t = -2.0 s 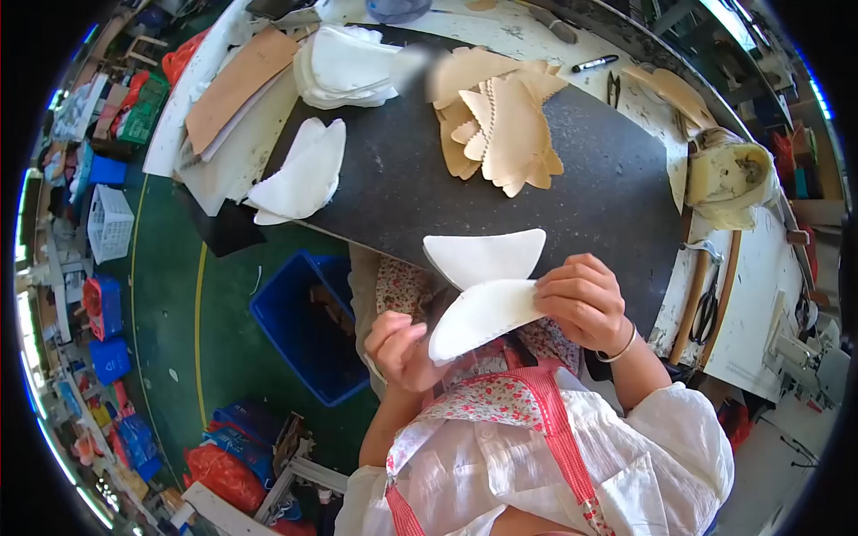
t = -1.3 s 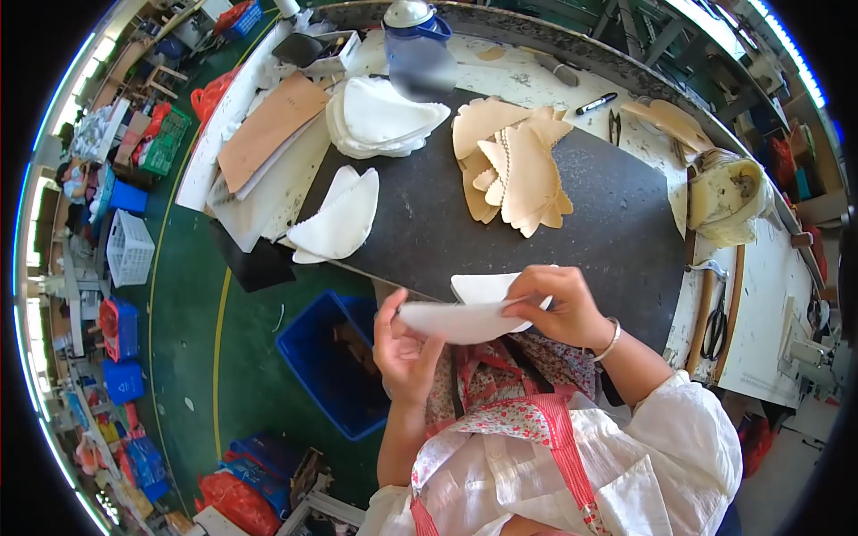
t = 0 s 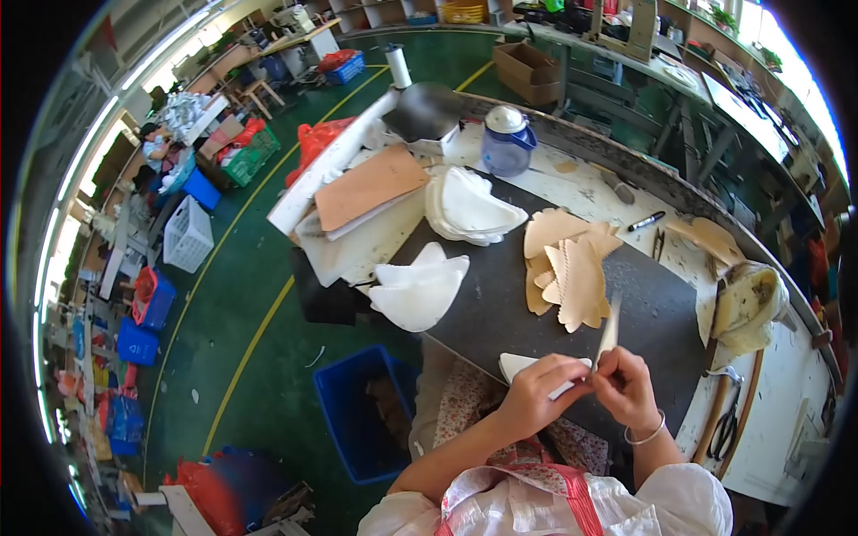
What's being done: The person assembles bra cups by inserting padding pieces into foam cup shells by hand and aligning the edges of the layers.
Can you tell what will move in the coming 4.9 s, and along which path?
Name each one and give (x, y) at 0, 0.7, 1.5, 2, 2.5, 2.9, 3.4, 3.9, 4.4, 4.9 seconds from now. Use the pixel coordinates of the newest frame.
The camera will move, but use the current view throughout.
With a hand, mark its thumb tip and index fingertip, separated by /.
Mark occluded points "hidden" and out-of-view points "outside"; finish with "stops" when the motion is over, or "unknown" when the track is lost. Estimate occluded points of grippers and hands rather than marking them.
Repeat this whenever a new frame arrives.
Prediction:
white foam cup shell: (517, 367) (517, 367) (517, 367) (517, 367) (542, 384) (544, 382) (558, 376) (552, 367) (632, 358) (561, 376)
serrated white padding piece: (607, 335) (513, 408) (310, 427) (515, 396) (543, 374) (546, 372) (566, 371) hidden hidden hidden
tan backing paper: (610, 331) (552, 393) (351, 423) hidden hidden hidden hidden hidden hidden hidden
left hand: (585, 388)/(584, 369) (472, 378)/(484, 380) (290, 458)/(297, 443) (482, 392)/(486, 387) (526, 372)/(508, 381) (512, 368)/(487, 377) (504, 390)/(513, 389) (512, 387)/(510, 393) (523, 380)/(508, 383) (533, 379)/(522, 364)
right hand: (592, 375)/(602, 379) (566, 377)/(565, 385) (373, 451)/(358, 435) (541, 391)/(560, 396) (573, 375)/(587, 381) (582, 370)/(599, 363) (513, 385)/(530, 379) (556, 370)/(557, 370) (685, 360)/(678, 353) (605, 367)/(602, 369)

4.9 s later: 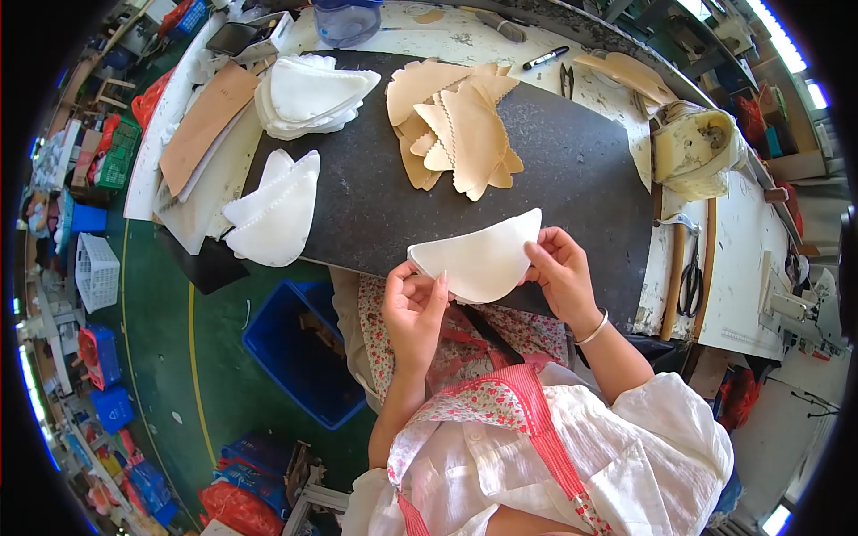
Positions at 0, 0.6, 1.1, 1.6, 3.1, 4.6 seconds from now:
white foam cup shell: (480, 260) (474, 256) (472, 267) (474, 271) (471, 290) (439, 305)
left hand: (442, 277)/(423, 261) (449, 283)/(446, 277) (474, 297)/(471, 287) (468, 298)/(456, 281) (459, 310)/(460, 300) (433, 339)/(399, 312)
right hand: (534, 238)/(531, 241) (527, 246)/(542, 228) (499, 297)/(495, 286) (506, 288)/(499, 271) (498, 300)/(490, 287) (477, 318)/(472, 307)

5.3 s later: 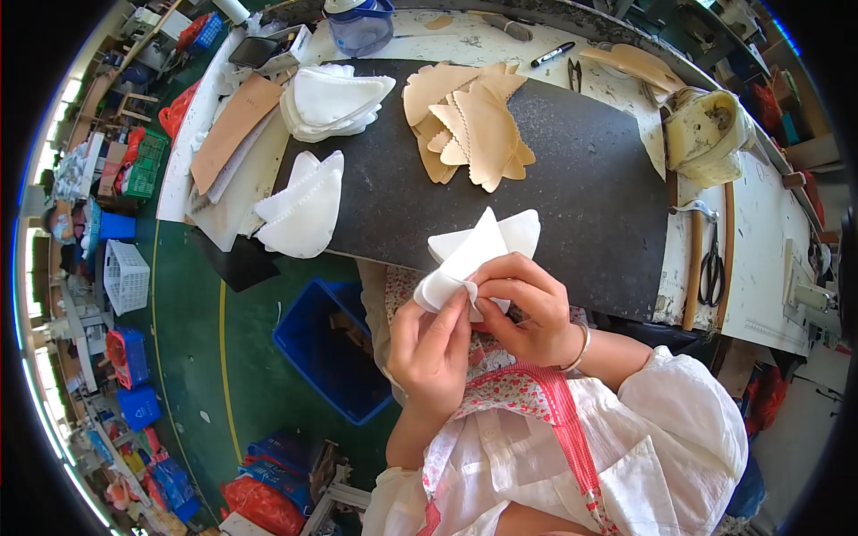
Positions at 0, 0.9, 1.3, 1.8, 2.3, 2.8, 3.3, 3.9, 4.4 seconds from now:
white foam cup shell: (465, 263) (468, 248) (462, 239) (466, 260) (458, 258) (456, 258) (452, 262) (453, 268) (454, 284)
left hand: (461, 307)/(458, 289) (453, 266)/(448, 253) (450, 269)/(441, 256) (458, 278)/(458, 269) (456, 287)/(454, 271) (458, 287)/(453, 274) (451, 286)/(445, 274) (452, 286)/(446, 275) (404, 282)/(398, 269)
right hand: (483, 302)/(481, 293) (483, 262)/(483, 251) (470, 278)/(469, 255) (477, 273)/(474, 254) (475, 287)/(474, 269) (474, 287)/(469, 269) (467, 288)/(462, 270) (470, 277)/(468, 265) (507, 256)/(506, 240)

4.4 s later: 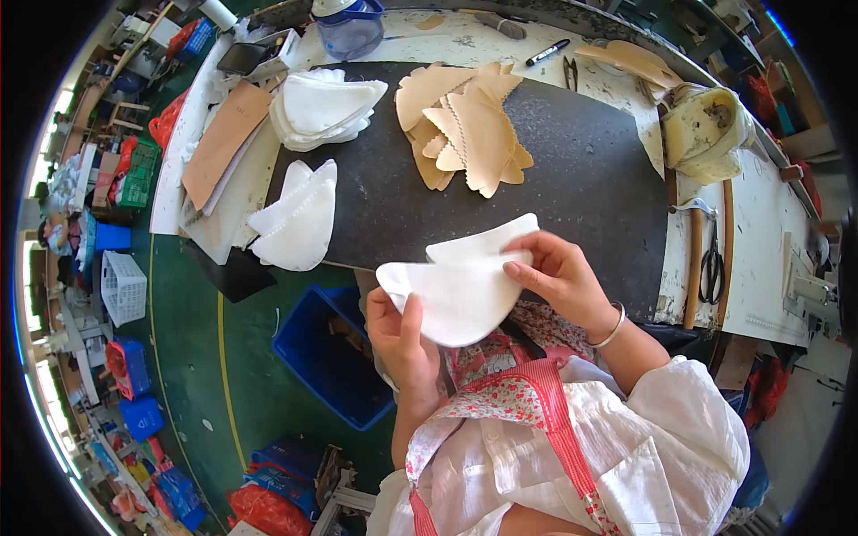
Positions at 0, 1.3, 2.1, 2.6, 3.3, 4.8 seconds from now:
white foam cup shell: (454, 296) (497, 292) (476, 252) (510, 245) (492, 255) (492, 255)
thin white half-moon piece: (454, 299) (492, 292) (440, 273) (326, 282) (428, 181) (428, 181)
serrated white padding piece: (484, 138) (484, 138) (484, 138) (484, 138) (480, 124) (339, 377)
tan backing paper: (484, 138) (484, 138) (484, 138) (484, 138) (480, 124) (355, 343)
left hand: (403, 297)/(397, 283) (477, 288)/(471, 277) (425, 289)/(420, 269) (281, 310)/(279, 268) (468, 268)/(453, 247) (313, 374)/(322, 363)
right hand: (508, 267)/(507, 250) (500, 275)/(500, 273) (521, 250)/(518, 243) (557, 214)/(563, 194) (481, 179)/(486, 171) (394, 338)/(393, 345)

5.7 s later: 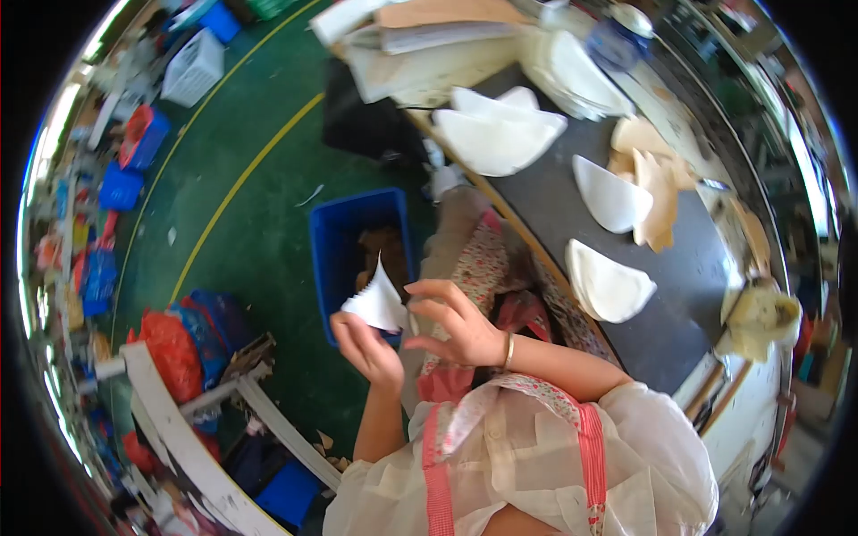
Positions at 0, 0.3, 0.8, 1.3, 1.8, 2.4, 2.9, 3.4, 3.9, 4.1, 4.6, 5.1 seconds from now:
white foam cup shell: (613, 283) (613, 283) (613, 283) (619, 286) (626, 311) (617, 312) (688, 313) (559, 198) (510, 142) (507, 141) (528, 130) (596, 89)
serrated white padding piece: (377, 301) (601, 308) (629, 280) (636, 279) (652, 305) (638, 302) (694, 311) (575, 191) (521, 132) (518, 133) (540, 124) (597, 87)
white foam cup shell: hidden hidden hidden hidden (662, 304) (646, 294) (614, 271) (623, 258) (610, 257) (609, 257) (607, 262) (614, 264)
small stack of white cup pieces: (499, 135) (499, 135) (499, 135) (499, 135) (499, 135) (499, 135) (499, 135) (499, 135) (499, 135) (508, 136) (522, 128) (588, 88)
left hand: (346, 318)/(362, 312) (559, 304)/(541, 270) (604, 262)/(596, 230) (603, 268)/(604, 224) (599, 310)/(595, 290) (586, 299)/(582, 291) (586, 247)/(581, 244) (536, 179)/(524, 163) (499, 147)/(498, 109) (496, 153)/(482, 127) (514, 126)/(508, 101) (587, 74)/(586, 42)
right hand: (415, 339)/(413, 305) (602, 310)/(620, 296) (643, 290)/(653, 305) (643, 302)/(654, 302) (656, 324)/(671, 315) (660, 315)/(667, 304) (715, 335)/(720, 338) (652, 264)/(654, 254) (643, 259)/(642, 257) (638, 261)/(638, 260) (637, 273)/(638, 273) (650, 258)/(656, 255)

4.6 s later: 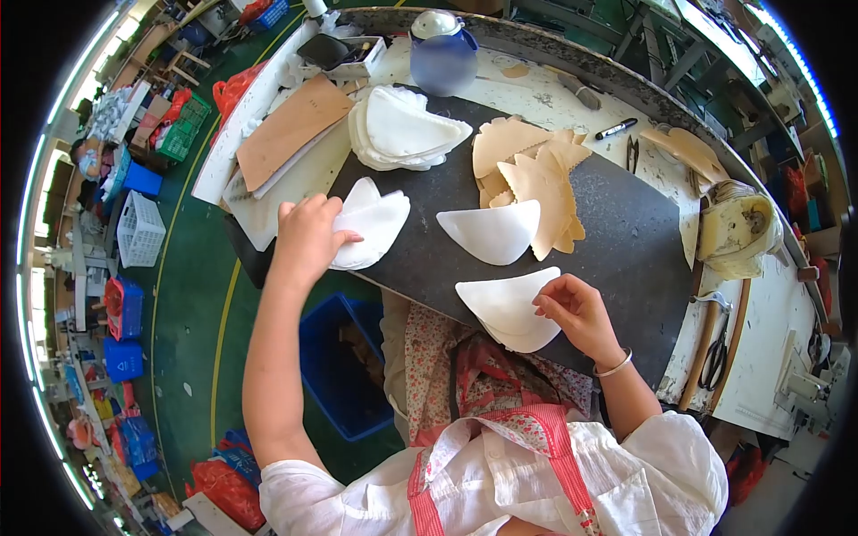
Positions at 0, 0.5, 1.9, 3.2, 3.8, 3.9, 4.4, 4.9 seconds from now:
white foam cup shell: (371, 228) (425, 131) hidden hidden hidden hidden hidden hidden
serrated white padding piece: (371, 222) (425, 129) hidden hidden hidden hidden hidden hidden
serrated white padding piece: (546, 196) (546, 196) (604, 233) (256, 354) (437, 350) (491, 326) (502, 297) (491, 306)
tan backing paper: (546, 196) (546, 196) (604, 233) (387, 376) hidden hidden hidden hidden
white foam cup shell: (507, 303) (512, 304) (500, 293) (500, 293) (500, 293) (500, 293) (503, 306) (491, 315)
small stack of white cup pieces: (369, 225) (422, 133) (407, 130) stops
left hand: (354, 236)/(338, 216) (408, 125)/(391, 92) (581, 327)/(580, 304) (241, 416)/(241, 389) (397, 418)/(404, 361) (422, 336)/(430, 326) (471, 298)/(461, 307) (510, 344)/(490, 317)
right hand: (540, 300)/(543, 297) (547, 279)/(553, 271) (623, 296)/(621, 301) (418, 377)/(409, 362) (463, 367)/(471, 369) (508, 330)/(535, 333) (532, 294)/(552, 295) (535, 309)/(558, 316)

